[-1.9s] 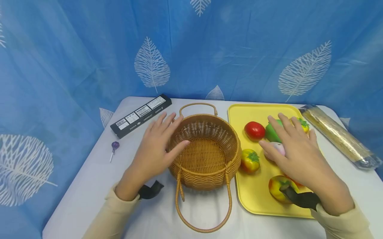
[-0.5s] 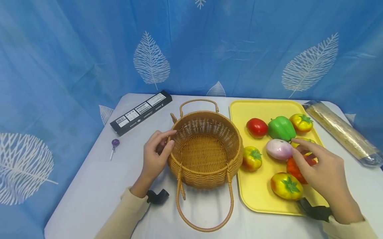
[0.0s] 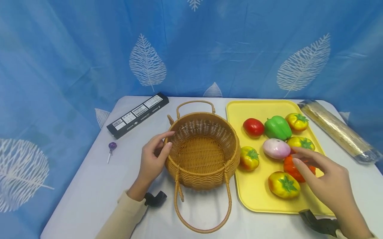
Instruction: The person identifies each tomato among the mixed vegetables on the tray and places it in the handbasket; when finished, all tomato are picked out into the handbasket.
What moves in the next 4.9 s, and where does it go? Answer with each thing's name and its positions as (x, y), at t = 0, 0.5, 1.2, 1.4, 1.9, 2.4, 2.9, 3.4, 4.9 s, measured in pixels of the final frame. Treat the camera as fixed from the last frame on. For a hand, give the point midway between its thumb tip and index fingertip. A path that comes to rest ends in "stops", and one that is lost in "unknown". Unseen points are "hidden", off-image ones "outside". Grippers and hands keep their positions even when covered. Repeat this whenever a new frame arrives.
red and yellow tomato: (284, 185) (284, 185) (284, 185) (283, 186) (281, 186) (281, 187) (279, 188) (280, 182) (234, 154)
right hand: (295, 156) (305, 176) (296, 187) (292, 187) (288, 188) (287, 189) (285, 188) (286, 185) (243, 158)

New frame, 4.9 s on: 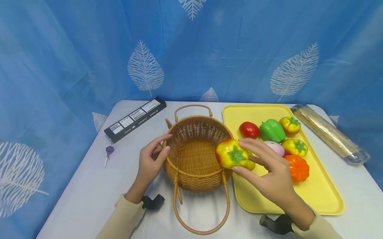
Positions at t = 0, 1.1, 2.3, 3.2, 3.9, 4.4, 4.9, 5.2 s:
red and yellow tomato: (232, 155) (212, 149) (203, 151) (191, 144) stops
right hand: (240, 158) (217, 151) (205, 152) (236, 133) (255, 154) (251, 159) (249, 159) (247, 160)

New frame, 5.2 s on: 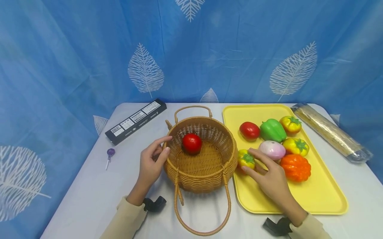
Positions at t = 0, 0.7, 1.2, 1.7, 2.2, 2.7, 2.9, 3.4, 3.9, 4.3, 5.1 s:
red and yellow tomato: (245, 161) (246, 161) (246, 161) (247, 159) (250, 145) (241, 136) (232, 136) (219, 137) (211, 139) (211, 141) (181, 160)
right hand: (248, 160) (247, 159) (246, 160) (250, 157) (257, 145) (248, 136) (238, 136) (223, 137) (212, 140) (212, 142) (227, 138)

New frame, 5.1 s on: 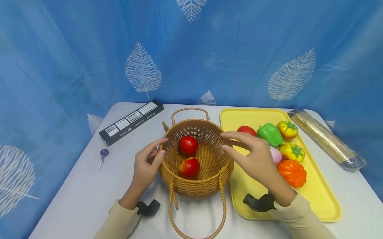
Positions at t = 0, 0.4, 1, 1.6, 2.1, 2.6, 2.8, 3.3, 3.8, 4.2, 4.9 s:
red and yellow tomato: (291, 153) (291, 153) (291, 153) (293, 152) (292, 152) (295, 150) (296, 150) (296, 149) (296, 147) (293, 146) (274, 145)
right hand: (224, 142) (276, 136) (304, 148) (299, 149) (298, 150) (301, 149) (302, 148) (302, 148) (304, 146) (300, 145) (277, 147)

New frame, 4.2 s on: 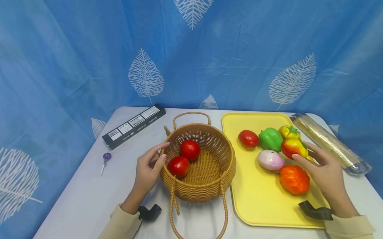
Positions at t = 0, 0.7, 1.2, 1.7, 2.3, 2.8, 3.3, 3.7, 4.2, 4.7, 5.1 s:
red and yellow tomato: (294, 149) (275, 148) (255, 149) (242, 151) (225, 150) (219, 153) (218, 153) (194, 179) stops
right hand: (302, 149) (279, 150) (262, 152) (249, 153) (231, 153) (223, 156) (222, 156) (223, 158) (254, 142) (302, 125) (306, 128)

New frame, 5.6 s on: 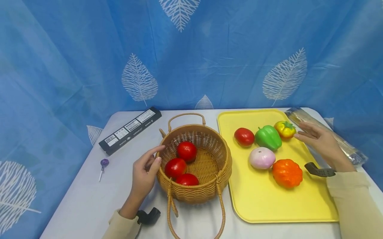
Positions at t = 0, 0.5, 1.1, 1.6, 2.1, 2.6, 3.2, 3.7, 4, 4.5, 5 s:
red and yellow tomato: (285, 130) (284, 129) (284, 129) (289, 125) (296, 117) (286, 117) (264, 123) (251, 131) (244, 136) (227, 143) (214, 152)
right hand: (300, 128) (290, 128) (288, 128) (295, 124) (305, 116) (294, 117) (273, 124) (260, 132) (253, 137) (237, 146) (223, 154)

